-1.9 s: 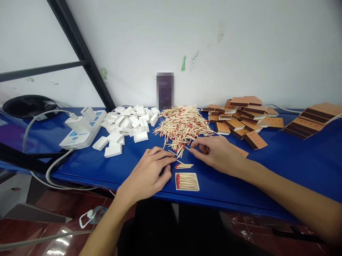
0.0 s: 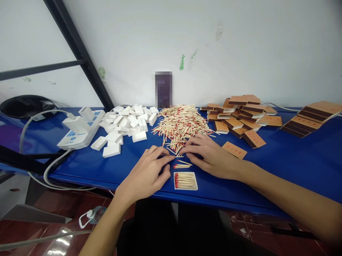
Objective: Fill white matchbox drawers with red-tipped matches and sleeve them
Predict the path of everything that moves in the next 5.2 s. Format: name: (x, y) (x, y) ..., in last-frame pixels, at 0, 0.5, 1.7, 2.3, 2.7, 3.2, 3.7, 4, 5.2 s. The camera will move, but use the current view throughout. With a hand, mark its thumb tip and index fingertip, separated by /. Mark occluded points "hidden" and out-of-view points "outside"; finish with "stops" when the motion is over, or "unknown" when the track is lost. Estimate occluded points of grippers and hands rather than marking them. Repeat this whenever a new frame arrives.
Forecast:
left hand: (169, 165)/(179, 158) (171, 167)/(179, 161) (173, 169)/(183, 166) (168, 161)/(174, 154) (168, 160)/(173, 155) (168, 161)/(174, 158) (168, 161)/(174, 159) (167, 160)/(173, 157) (165, 158)/(167, 160)
right hand: (187, 154)/(179, 156) (188, 153)/(184, 157) (190, 151)/(189, 153) (190, 151)/(189, 154) (189, 152)/(188, 156) (187, 158)/(186, 162) (188, 153)/(184, 155) (189, 153)/(183, 153) (185, 161)/(181, 164)

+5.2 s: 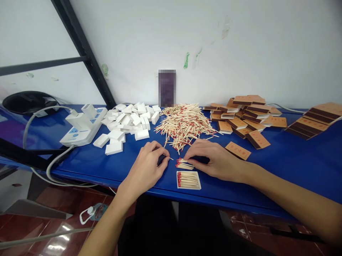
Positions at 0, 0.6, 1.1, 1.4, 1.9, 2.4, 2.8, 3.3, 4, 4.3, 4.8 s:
white matchbox drawer: (189, 180) (189, 180) (189, 180) (189, 180) (189, 180) (181, 176) (183, 179) stops
left hand: (168, 156)/(169, 159) (167, 155)/(172, 157) (173, 162)/(180, 161) (175, 161)/(178, 161) (186, 190)/(182, 177) (176, 187)/(170, 173) (178, 191)/(174, 175) (177, 192)/(174, 175) (178, 190)/(176, 173) stops
right hand: (188, 160)/(185, 163) (185, 163)/(185, 162) (186, 161)/(184, 162) (184, 163)/(185, 162) (186, 164)/(183, 162) (192, 163)/(188, 161) (193, 168)/(184, 158) (193, 167)/(189, 157) (195, 168)/(192, 161) stops

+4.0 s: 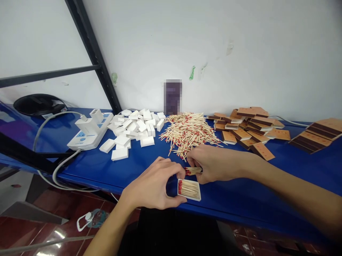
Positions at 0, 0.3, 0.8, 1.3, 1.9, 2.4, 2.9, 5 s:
bunch of red-tipped matches: (193, 171) (194, 170) (194, 170) (194, 169) (195, 163) (192, 174) (191, 184) hidden
right hand: (201, 177)/(198, 170) (203, 177)/(199, 170) (201, 177)/(199, 172) (202, 174)/(200, 171) (204, 167)/(205, 164) (200, 179)/(204, 176) (199, 186)/(204, 192) (192, 177)/(186, 181)

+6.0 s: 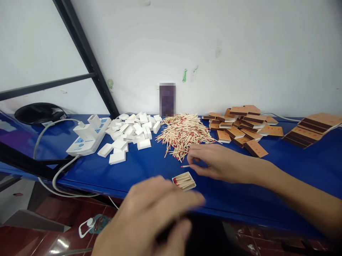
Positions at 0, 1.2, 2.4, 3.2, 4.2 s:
right hand: (191, 167)/(193, 169) (189, 172)/(195, 177) (191, 159)/(183, 157) (193, 166)/(188, 168) (198, 166)/(196, 169)

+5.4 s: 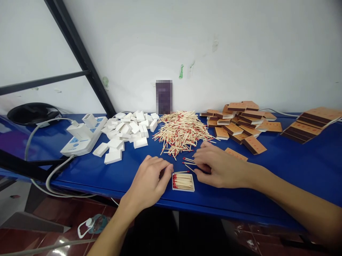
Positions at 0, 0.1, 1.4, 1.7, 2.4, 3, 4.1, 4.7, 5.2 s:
white matchbox drawer: (183, 182) (183, 182) (180, 193) (183, 191) (185, 180) stops
small bunch of red-tipped matches: (189, 161) (189, 162) (187, 161) (189, 164) (190, 163) (190, 163) (192, 166) (192, 164) (189, 174)
left hand: (171, 165)/(171, 177) (175, 170)/(176, 175) (181, 205)/(180, 188) (185, 203)/(182, 187) (186, 189)/(184, 174) (183, 192)/(186, 177) (185, 193)/(178, 178) (185, 192)/(179, 179) (186, 190)/(177, 177)
right hand: (196, 171)/(210, 174) (199, 172)/(206, 174) (188, 172)/(187, 175) (191, 168)/(196, 172) (201, 158)/(205, 162) (192, 164)/(188, 163) (201, 169)/(205, 168) (198, 169)/(199, 166) (195, 179)/(201, 179)

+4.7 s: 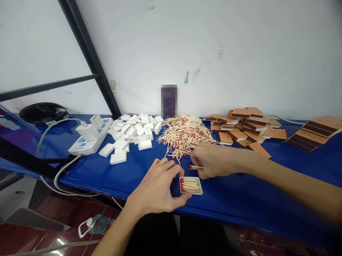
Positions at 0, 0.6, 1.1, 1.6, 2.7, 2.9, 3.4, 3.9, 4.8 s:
white matchbox drawer: (191, 186) (190, 184) (190, 184) (191, 180) (191, 179) (192, 179) (190, 174) (192, 177) hidden
orange-brown matchbox sleeve: (239, 160) (239, 160) (239, 160) (240, 162) (215, 181) (216, 181) (215, 178) (215, 178) (196, 176)
small bunch of red-tipped matches: (196, 168) (193, 177) hidden hidden hidden hidden hidden hidden hidden
left hand: (189, 195)/(183, 181) (190, 192)/(181, 180) (190, 194)/(187, 176) (188, 187)/(195, 182) (189, 185)/(191, 176) (189, 184)/(190, 175) (188, 180)/(190, 172) (189, 186)/(192, 176) (187, 186)/(192, 167)
right hand: (202, 173)/(203, 170) (200, 182)/(206, 182) (198, 180)/(203, 184) (238, 168)/(234, 159) (212, 191)/(201, 177) (213, 190)/(201, 175) (211, 187)/(204, 174) (213, 187)/(204, 176) (194, 185)/(188, 174)

